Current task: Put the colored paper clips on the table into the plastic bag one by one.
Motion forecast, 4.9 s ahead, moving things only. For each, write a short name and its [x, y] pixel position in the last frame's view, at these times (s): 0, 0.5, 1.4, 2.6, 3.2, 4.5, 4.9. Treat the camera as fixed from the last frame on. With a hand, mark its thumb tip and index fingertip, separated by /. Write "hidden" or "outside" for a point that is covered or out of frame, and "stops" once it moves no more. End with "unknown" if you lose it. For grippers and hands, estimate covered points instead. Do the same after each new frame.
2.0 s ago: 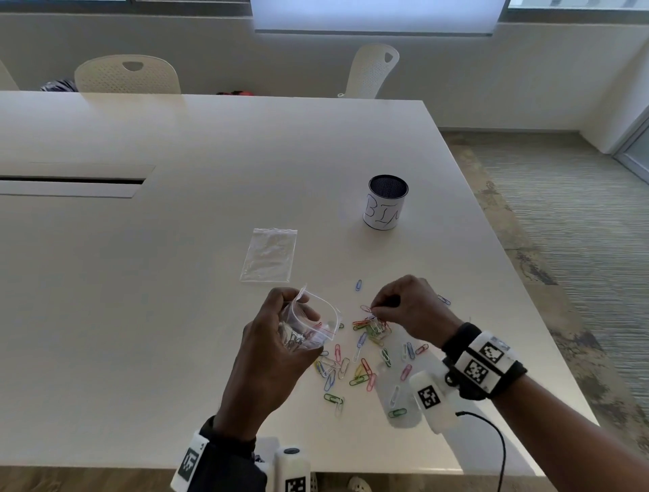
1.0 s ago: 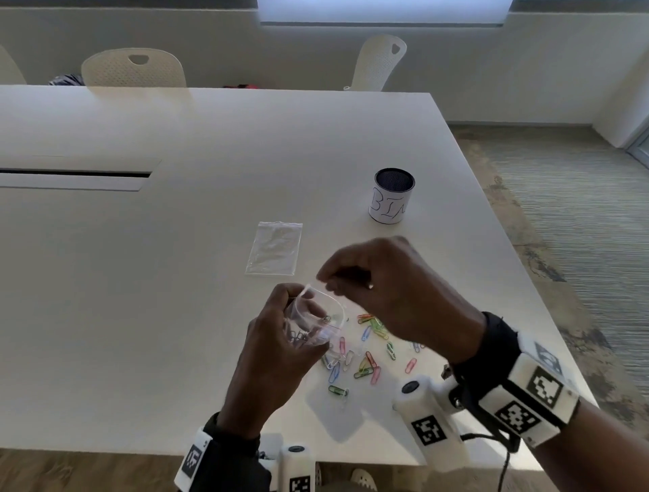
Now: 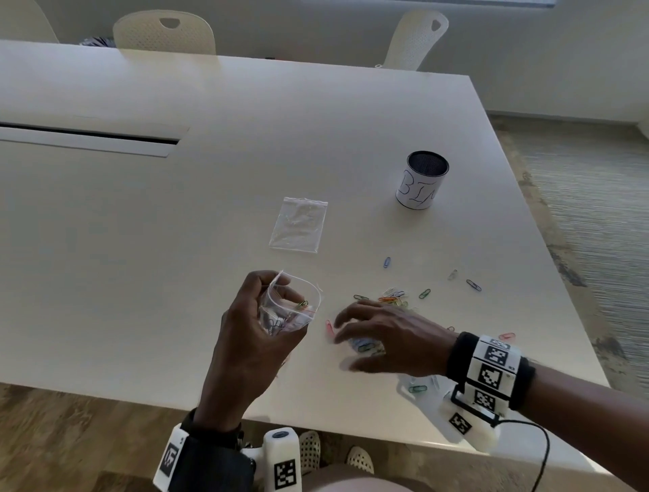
clear zip bag with paper clips: [288, 306] [295, 301] [320, 299] [341, 302] [337, 283] [352, 283] [362, 280]
bunch of colored paper clips: [371, 337] [386, 333] [403, 328] hidden [420, 320] stops
left hand: [310, 319]/[289, 286] [316, 310]/[295, 280] [339, 311]/[323, 278] [360, 317]/[351, 284] [359, 295]/[345, 263] [370, 296]/[357, 264] [378, 293]/[367, 261]
right hand: [348, 366]/[332, 337] [372, 348]/[371, 346] [391, 321]/[377, 320] [348, 284]/[340, 283] [406, 260]/[385, 258] [415, 297]/[413, 296] [382, 255]/[381, 249]

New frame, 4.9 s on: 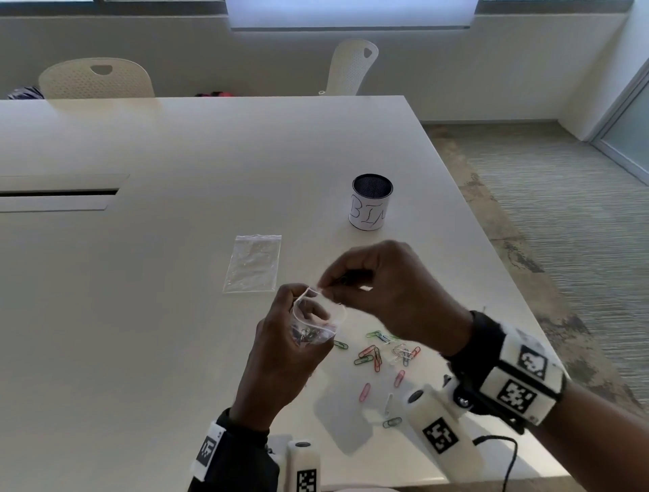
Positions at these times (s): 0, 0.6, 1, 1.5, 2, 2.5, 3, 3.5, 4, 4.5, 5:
clear zip bag with paper clips: [316, 321] [336, 314] [349, 314] [338, 318] [334, 326] [336, 330] [339, 335] [333, 340] [331, 344] [320, 336] [321, 340]
bunch of colored paper clips: [385, 351] [385, 351] [385, 351] [385, 351] [385, 351] [382, 346] [384, 352] [381, 360] [381, 360] [381, 360] [361, 356]
left hand: [335, 331]/[318, 301] [354, 327]/[339, 295] [370, 331]/[356, 294] [360, 334]/[344, 298] [355, 341]/[339, 305] [357, 344]/[341, 308] [358, 348]/[344, 315] [356, 353]/[338, 316] [354, 354]/[341, 320] [339, 349]/[323, 315] [342, 352]/[324, 317]
right hand: [329, 295]/[327, 289] [417, 271]/[412, 266] [431, 290]/[416, 292] [475, 339]/[479, 330] [398, 341]/[400, 310] [387, 353]/[378, 342] [389, 336]/[388, 351] [394, 315]/[391, 309] [332, 325]/[321, 321] [384, 348]/[391, 293] [356, 352]/[351, 359]

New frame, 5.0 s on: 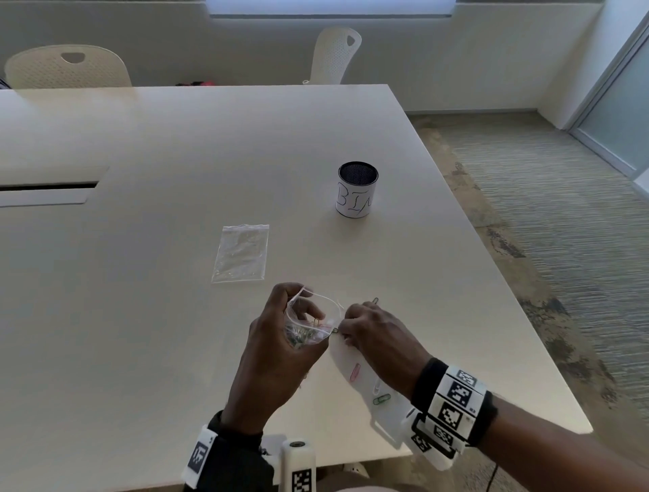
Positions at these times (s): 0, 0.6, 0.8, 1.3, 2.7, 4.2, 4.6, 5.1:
clear zip bag with paper clips: [311, 322] [309, 324] [308, 325] [308, 329] [296, 327] [306, 313] [305, 310] [297, 309]
bunch of colored paper clips: [350, 333] [355, 332] [365, 328] stops
left hand: [332, 333]/[314, 300] [330, 334]/[312, 303] [329, 336]/[309, 304] [331, 338]/[311, 304] [317, 339]/[299, 307] [323, 324]/[309, 295] [321, 321]/[307, 290] [314, 320]/[300, 290]
right hand: [346, 335]/[341, 341] [360, 324]/[353, 331] [359, 316]/[358, 315] [311, 307]/[305, 298] [367, 341]/[368, 291] [328, 290]/[329, 282] [326, 275]/[317, 268] [393, 336]/[369, 301]

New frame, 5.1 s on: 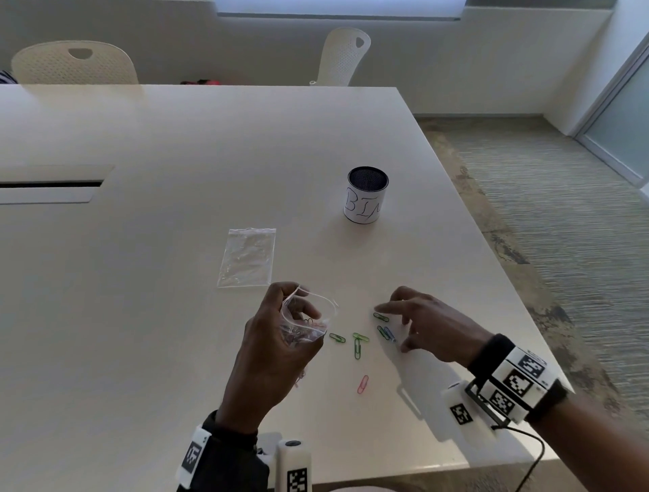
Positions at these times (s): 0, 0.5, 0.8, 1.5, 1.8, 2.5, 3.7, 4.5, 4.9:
clear zip bag with paper clips: [306, 320] [307, 325] [311, 329] [310, 333] [315, 333] [294, 334] [294, 345] [299, 348] [292, 346]
left hand: [324, 332]/[310, 300] [326, 337]/[310, 307] [330, 341]/[314, 310] [329, 343]/[313, 313] [336, 345]/[319, 315] [315, 347]/[298, 317] [315, 356]/[296, 324] [319, 355]/[304, 323] [312, 359]/[296, 328]
right hand: [402, 347]/[377, 310] [381, 354]/[371, 323] [373, 338]/[369, 343] [383, 328]/[379, 335] [350, 304]/[346, 303] [359, 381]/[353, 313] [362, 338]/[356, 344] [304, 324]/[296, 321] [359, 344]/[356, 333]

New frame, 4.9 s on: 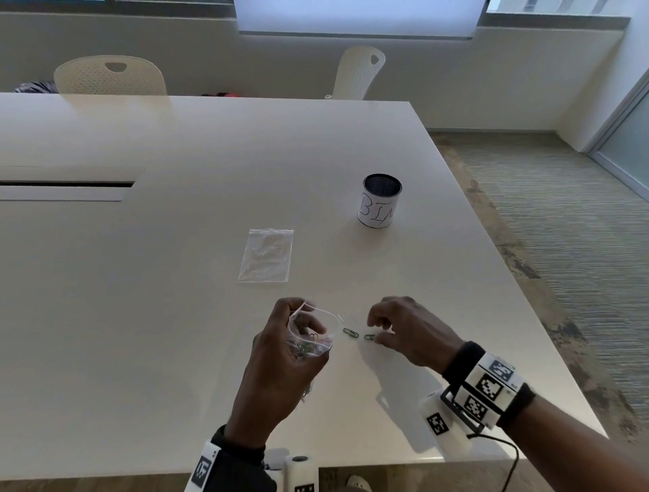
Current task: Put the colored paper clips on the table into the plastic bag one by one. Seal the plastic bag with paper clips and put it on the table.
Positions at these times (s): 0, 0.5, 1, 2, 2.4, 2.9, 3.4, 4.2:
clear zip bag with paper clips: [311, 333] [311, 332] [314, 333] [319, 330] [321, 326] [318, 327] [314, 327] [325, 324]
green paper clip: [351, 333] [351, 333] [351, 333] [351, 330] [348, 332] [358, 306] hidden hidden
left hand: [330, 346]/[316, 316] [328, 344]/[314, 313] [332, 344]/[316, 312] [337, 341]/[322, 310] [339, 337]/[323, 307] [339, 336]/[321, 307] [333, 338]/[322, 304] [327, 324]/[310, 291]
right hand: [372, 339]/[370, 328] [373, 335]/[370, 333] [373, 335]/[368, 335] [347, 334]/[347, 329] [356, 329]/[351, 326] [363, 311]/[356, 306] [320, 311]/[319, 311] [338, 307]/[337, 311]

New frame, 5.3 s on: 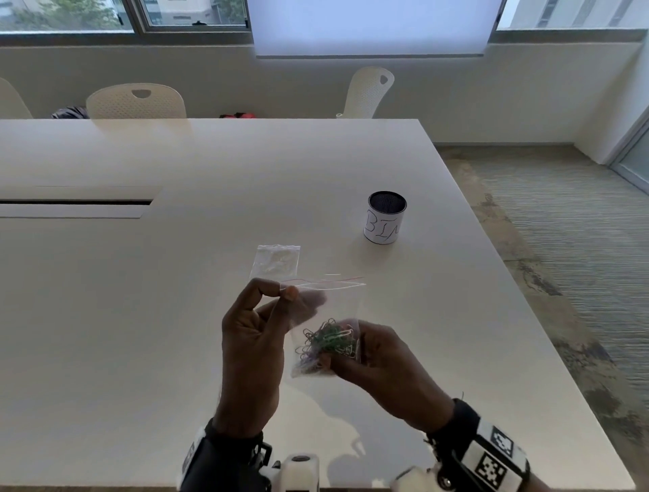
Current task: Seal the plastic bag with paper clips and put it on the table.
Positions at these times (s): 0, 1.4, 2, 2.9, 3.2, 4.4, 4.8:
clear zip bag with paper clips: [328, 330] [348, 348] [360, 338] [361, 338] [368, 339] [341, 353] [324, 330]
left hand: [288, 291]/[294, 303] [350, 317]/[354, 306] [352, 320]/[354, 319] [340, 325]/[341, 324] [335, 327]/[334, 329] [338, 336]/[338, 335] [316, 321]/[319, 316]
right hand: [324, 360]/[322, 346] [370, 310]/[373, 311] [379, 312]/[382, 313] [383, 313]/[385, 313] [379, 311]/[386, 319] [353, 327]/[355, 331] [329, 336]/[333, 302]

